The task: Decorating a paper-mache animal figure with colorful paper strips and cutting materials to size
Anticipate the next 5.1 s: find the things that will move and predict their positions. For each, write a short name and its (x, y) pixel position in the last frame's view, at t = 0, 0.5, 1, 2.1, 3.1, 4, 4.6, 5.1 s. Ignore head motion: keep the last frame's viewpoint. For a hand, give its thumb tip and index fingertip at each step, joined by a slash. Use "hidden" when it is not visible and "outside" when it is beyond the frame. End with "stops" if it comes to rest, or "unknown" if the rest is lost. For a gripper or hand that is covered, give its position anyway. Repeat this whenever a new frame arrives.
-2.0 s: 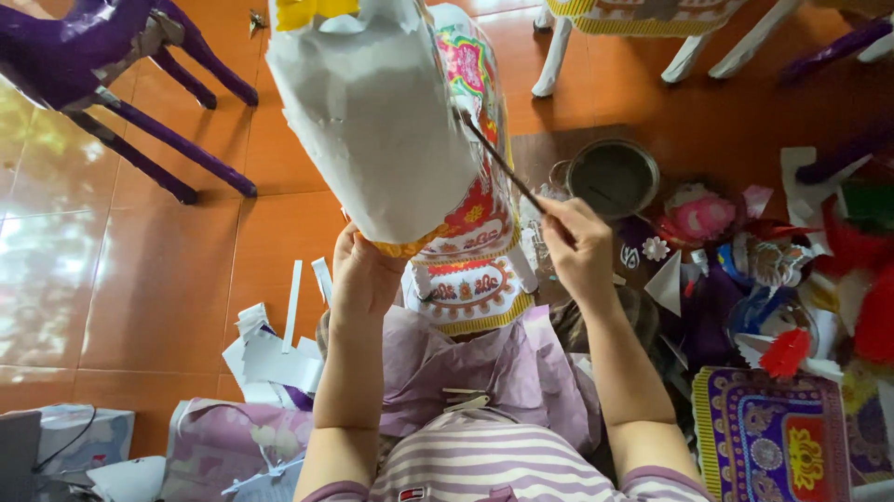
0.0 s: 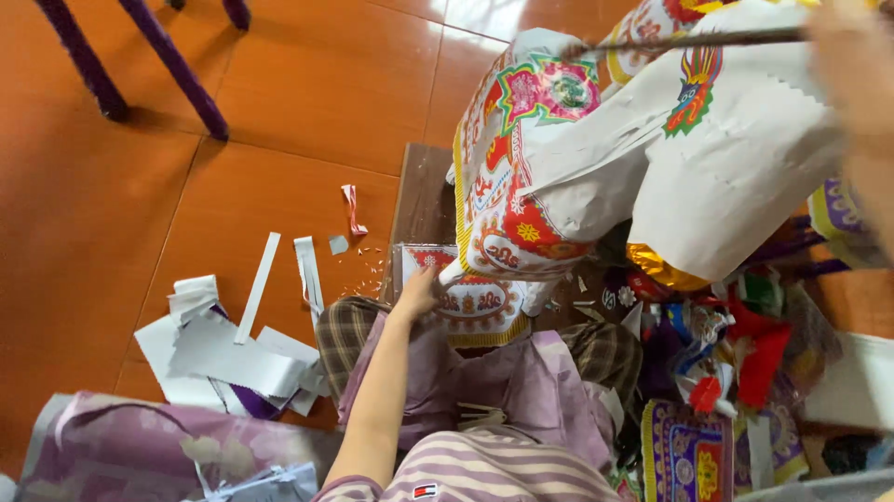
white decorated paper-mache horse: (601, 160) (583, 177) (553, 175) (533, 206) (531, 224) (514, 215) (461, 214) (461, 214)
left hand: (445, 301)/(443, 265) (435, 298)/(441, 272) (427, 283)/(421, 264) (549, 229)/(543, 225) (535, 274)/(541, 265) (521, 281)/(522, 277) (492, 375)/(494, 351) (492, 373)/(496, 346)

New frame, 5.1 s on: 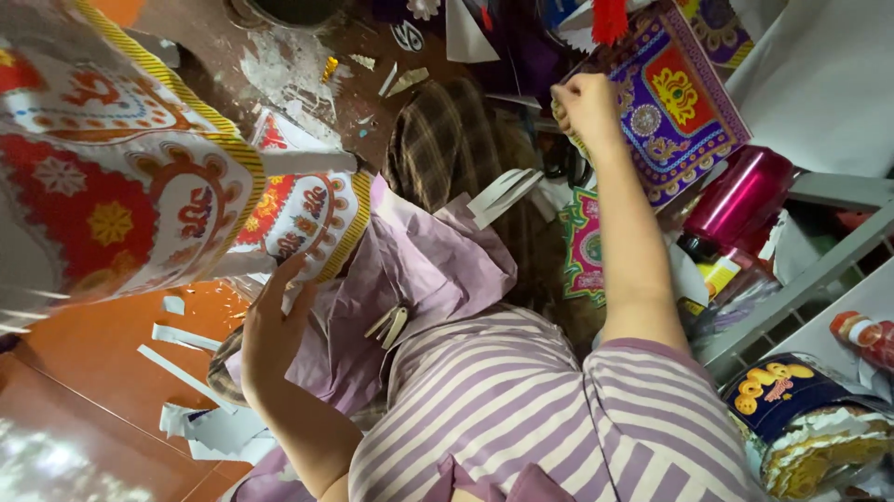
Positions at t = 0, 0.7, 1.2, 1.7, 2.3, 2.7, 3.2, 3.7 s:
purple ornate paper panels with yellow fringe: (670, 105) (670, 105) (664, 120) (696, 125) (672, 111) stops
left hand: (310, 289)/(298, 258) (313, 280)/(307, 245) (308, 276)/(300, 245) (309, 274)/(301, 244) (313, 272)/(309, 239) stops
right hand: (556, 94)/(559, 96) (533, 176)/(541, 126) (602, 164)/(609, 139) (632, 151)/(631, 133) (604, 196)/(593, 176) (601, 174)/(619, 145) (626, 157)/(624, 150) (592, 184)/(601, 159)

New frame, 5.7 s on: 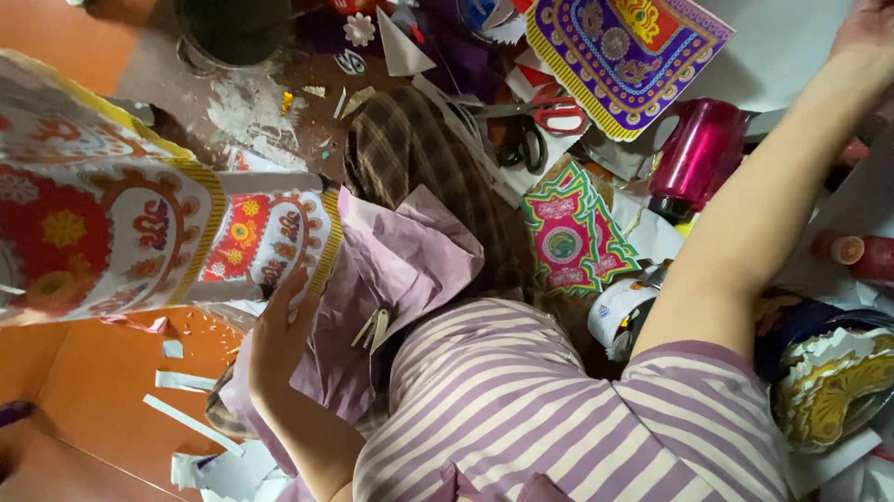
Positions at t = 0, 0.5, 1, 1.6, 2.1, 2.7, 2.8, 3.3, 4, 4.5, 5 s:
white paper sheet with zigzag edge: hidden hidden hidden (379, 260) (384, 258) (370, 228) (372, 229) (370, 228) (362, 235) (372, 239) (377, 249)
black-handled scissors: (520, 135) (520, 135) (520, 135) (520, 135) (520, 135) (533, 194) (524, 212) (527, 257) (516, 258) (510, 255) (496, 242)
left hand: (312, 302)/(302, 273) (316, 292)/(307, 268) (316, 267)/(329, 243) (254, 330)/(302, 288) (324, 341)/(318, 330) (337, 308)/(310, 296) (338, 308)/(311, 298) (336, 305)/(309, 296) (331, 315)/(304, 305) (341, 321)/(319, 311) (340, 329)/(320, 316)

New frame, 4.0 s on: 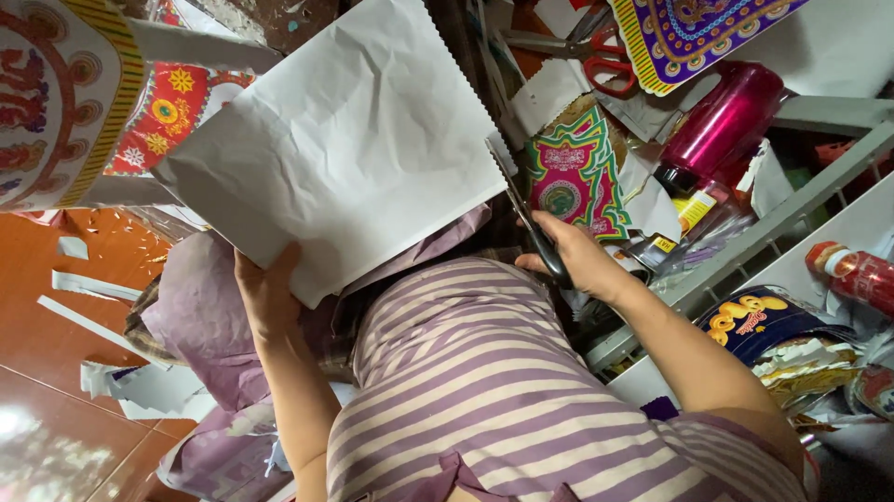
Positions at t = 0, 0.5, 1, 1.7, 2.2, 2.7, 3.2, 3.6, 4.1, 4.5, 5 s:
white paper sheet with zigzag edge: (339, 153) (351, 159) (356, 173) (359, 181) (367, 186) (370, 186) (336, 176) (321, 157) (434, 87) hidden hidden
black-handled scissors: (531, 220) (524, 215) (513, 195) (499, 179) (501, 163) (499, 151) (574, 89) (600, 105) (624, 133) (651, 167) (651, 167)
left hand: (297, 246)/(264, 231) (307, 252)/(281, 238) (306, 261)/(282, 245) (306, 262)/(287, 248) (306, 262)/(288, 248) (308, 262)/(293, 246) (277, 263)/(259, 246) (257, 250)/(241, 232) (298, 249)/(279, 208) (258, 230)/(242, 180) (271, 238)/(270, 193)
right hand: (517, 267)/(525, 219) (508, 253)/(512, 214) (512, 240)/(514, 200) (484, 221)/(490, 187) (477, 205)/(493, 186) (466, 191)/(487, 175) (517, 126)/(552, 114) (562, 132)/(567, 103) (594, 92)/(602, 36) unknown

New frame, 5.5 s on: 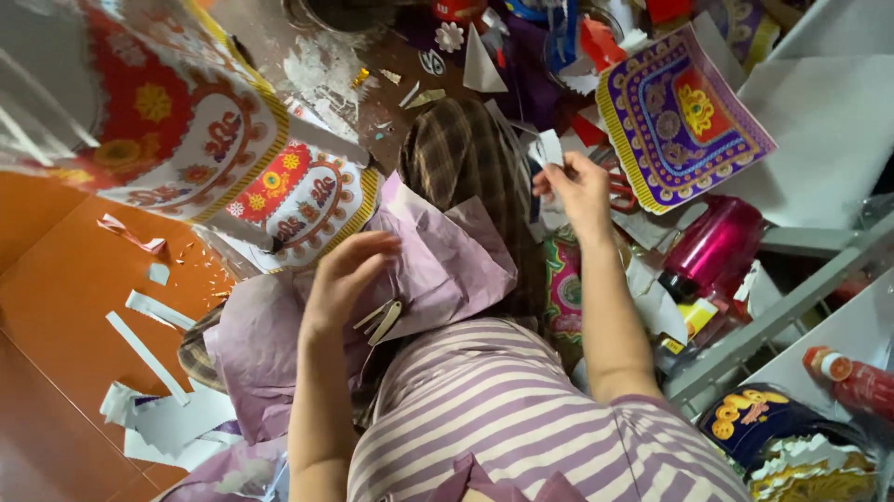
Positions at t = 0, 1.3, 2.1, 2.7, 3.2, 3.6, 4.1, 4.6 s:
blue zigzag paper strip with white back: (548, 151) (371, 161) (376, 193) (305, 214) (154, 165) (174, 189) (222, 331) (271, 318)
blue zigzag paper strip with white back: (548, 156) (381, 200) hidden hidden hidden (170, 333) outside (655, 93)
bunch of thin white and blue paper offcuts: (542, 174) (691, 103) (589, 39) stops
left hand: (385, 257)/(388, 232) (329, 252)/(320, 243) (353, 206)/(338, 190) (211, 341)/(206, 323) outside outside (115, 459)/(104, 463) (190, 386)/(174, 378)
right hand: (543, 168)/(543, 169) (694, 95)/(690, 85) (395, 207)/(364, 156) (423, 88)/(420, 74) outside outside outside (551, 77)/(546, 42)

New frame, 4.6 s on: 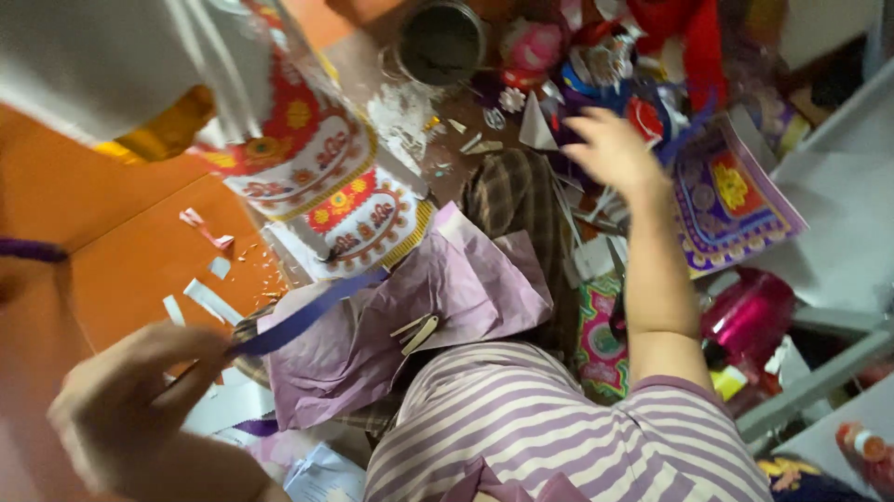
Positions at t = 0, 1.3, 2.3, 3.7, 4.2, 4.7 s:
blue zigzag paper strip with white back: (304, 315) (228, 150) (264, 157) (246, 166) (230, 172) (257, 156)
left hand: (223, 362)/(214, 349) outside (31, 54)/(27, 44) (120, 155)/(156, 115) (45, 137)/(60, 75) (25, 132)/(65, 65)
right hand: (568, 158)/(566, 131) outside outside (211, 11)/(188, 57) outside (238, 25)/(199, 21)

